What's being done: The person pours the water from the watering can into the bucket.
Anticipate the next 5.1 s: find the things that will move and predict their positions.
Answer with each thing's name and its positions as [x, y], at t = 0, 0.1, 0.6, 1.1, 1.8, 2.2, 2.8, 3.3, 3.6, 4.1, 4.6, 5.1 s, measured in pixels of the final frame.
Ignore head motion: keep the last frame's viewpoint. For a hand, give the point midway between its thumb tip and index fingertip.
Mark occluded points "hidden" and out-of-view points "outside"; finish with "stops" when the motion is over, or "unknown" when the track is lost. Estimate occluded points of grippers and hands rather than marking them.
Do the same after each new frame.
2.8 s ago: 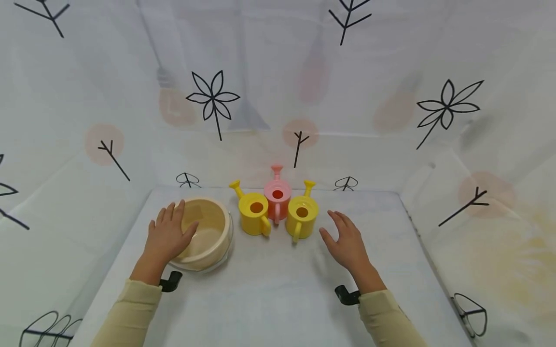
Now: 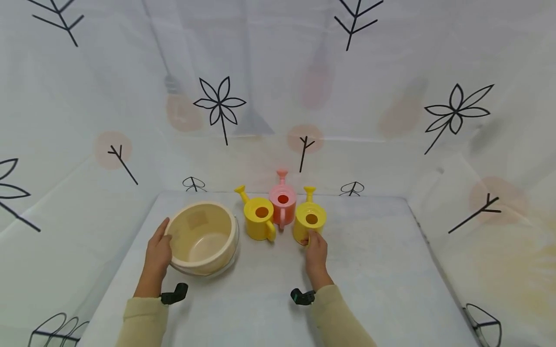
yellow watering can: [309, 222] [310, 223] [313, 227] [319, 227] [317, 221] [306, 220] [287, 220] [268, 218] [262, 218] [256, 219] [251, 218] [248, 218]
right hand: [316, 235] [318, 236] [330, 238] [338, 237] [344, 230] [338, 224] [322, 217] [301, 213] [294, 210] [284, 207] [277, 204] [268, 203]

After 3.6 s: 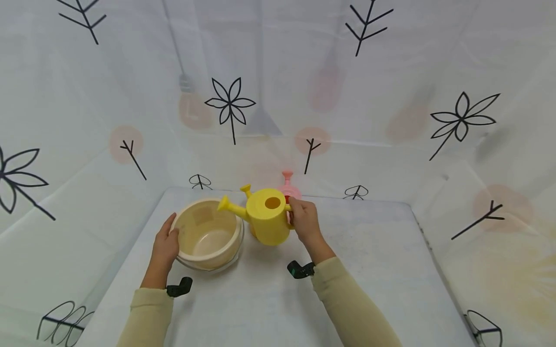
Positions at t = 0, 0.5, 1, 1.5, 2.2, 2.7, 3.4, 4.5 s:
yellow watering can: [268, 216] [262, 216] [258, 215] [255, 215] [253, 215] stops
right hand: [299, 209] [290, 206] [283, 202] [274, 201] [269, 200] [267, 199] [264, 198] [260, 199]

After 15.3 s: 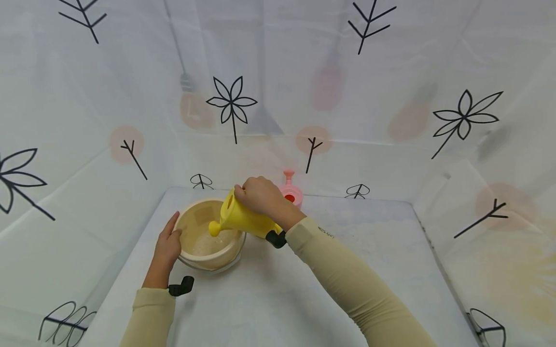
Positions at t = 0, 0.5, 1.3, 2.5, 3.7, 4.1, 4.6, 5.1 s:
right hand: [249, 197] [249, 196] [248, 197] [256, 196] [263, 196] stops

